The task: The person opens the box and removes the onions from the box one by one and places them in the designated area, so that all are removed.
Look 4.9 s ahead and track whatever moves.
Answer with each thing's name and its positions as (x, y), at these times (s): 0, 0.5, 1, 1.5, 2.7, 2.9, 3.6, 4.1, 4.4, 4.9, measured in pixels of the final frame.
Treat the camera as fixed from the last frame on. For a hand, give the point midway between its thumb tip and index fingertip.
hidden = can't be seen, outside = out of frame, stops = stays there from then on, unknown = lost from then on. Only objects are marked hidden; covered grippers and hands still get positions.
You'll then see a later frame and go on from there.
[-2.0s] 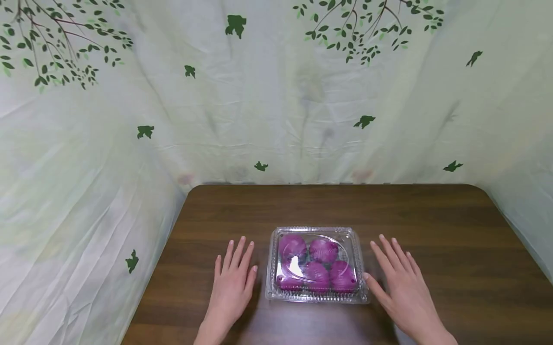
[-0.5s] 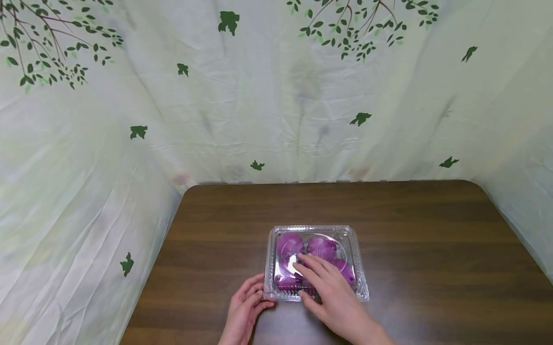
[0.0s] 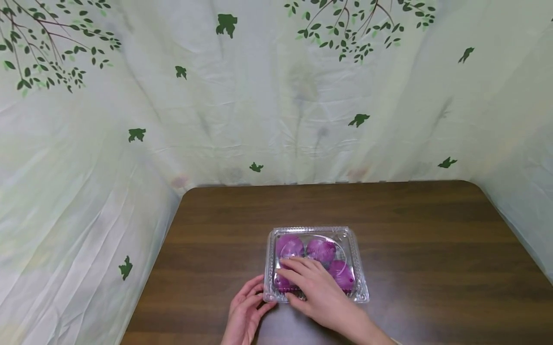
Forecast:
right hand: (273, 283) (261, 290) (259, 293) (259, 295) (257, 293) (255, 292) (260, 285) (274, 281) (291, 279) (315, 278)

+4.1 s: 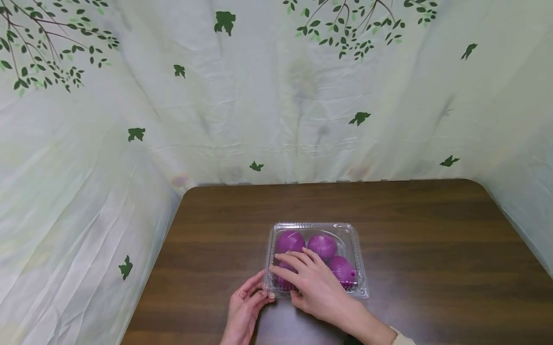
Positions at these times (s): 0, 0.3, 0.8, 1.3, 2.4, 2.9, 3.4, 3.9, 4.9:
left hand: (260, 281) (259, 281) (260, 282) (261, 282) (268, 271) (274, 268) stops
right hand: (274, 280) (291, 279) (315, 278) (326, 275) (330, 275) (330, 275) (332, 273) (335, 273) (343, 264)

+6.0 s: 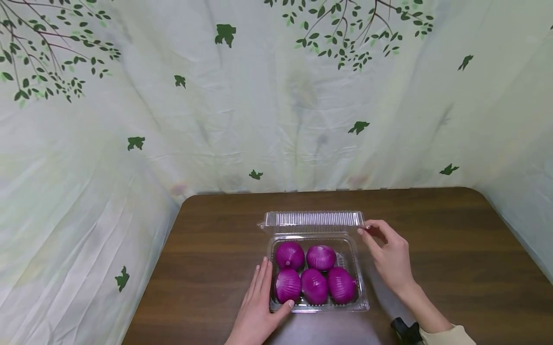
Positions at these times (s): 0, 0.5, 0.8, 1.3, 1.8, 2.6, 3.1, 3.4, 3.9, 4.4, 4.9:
right hand: (352, 230) (346, 217) (342, 212) (340, 210) (337, 216) (347, 225) (341, 247) (336, 262) (330, 277) (328, 283) (326, 283)

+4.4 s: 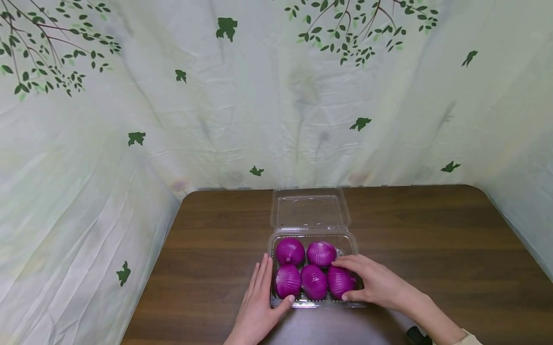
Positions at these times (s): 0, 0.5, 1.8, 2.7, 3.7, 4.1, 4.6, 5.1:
purple onion: (341, 282) (341, 281) (348, 267) (371, 246) (381, 241) stops
right hand: (328, 280) (326, 280) (338, 267) (360, 245) (370, 238) stops

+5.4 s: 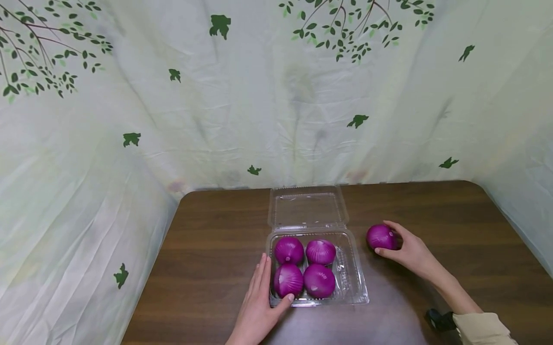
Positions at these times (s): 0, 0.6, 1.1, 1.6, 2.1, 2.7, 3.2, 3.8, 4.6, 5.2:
right hand: (371, 236) (373, 234) (359, 237) (338, 253) (320, 268) (310, 275) (306, 281) (301, 280) (306, 270) (312, 271)

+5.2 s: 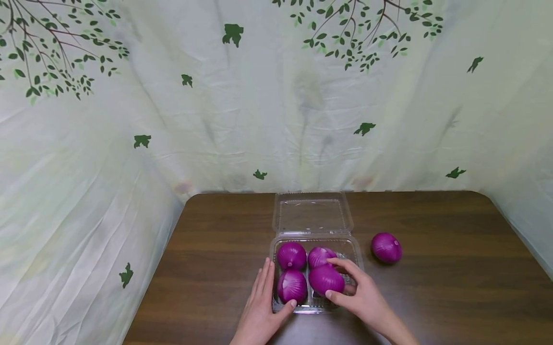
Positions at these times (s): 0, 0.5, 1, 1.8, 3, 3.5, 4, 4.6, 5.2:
purple onion: (327, 281) (333, 279) (346, 275) (377, 265) (417, 249) (422, 246) (419, 250) stops
right hand: (317, 276) (324, 277) (337, 273) (367, 262) (407, 245) (411, 243) (407, 248) (409, 249) (390, 249)

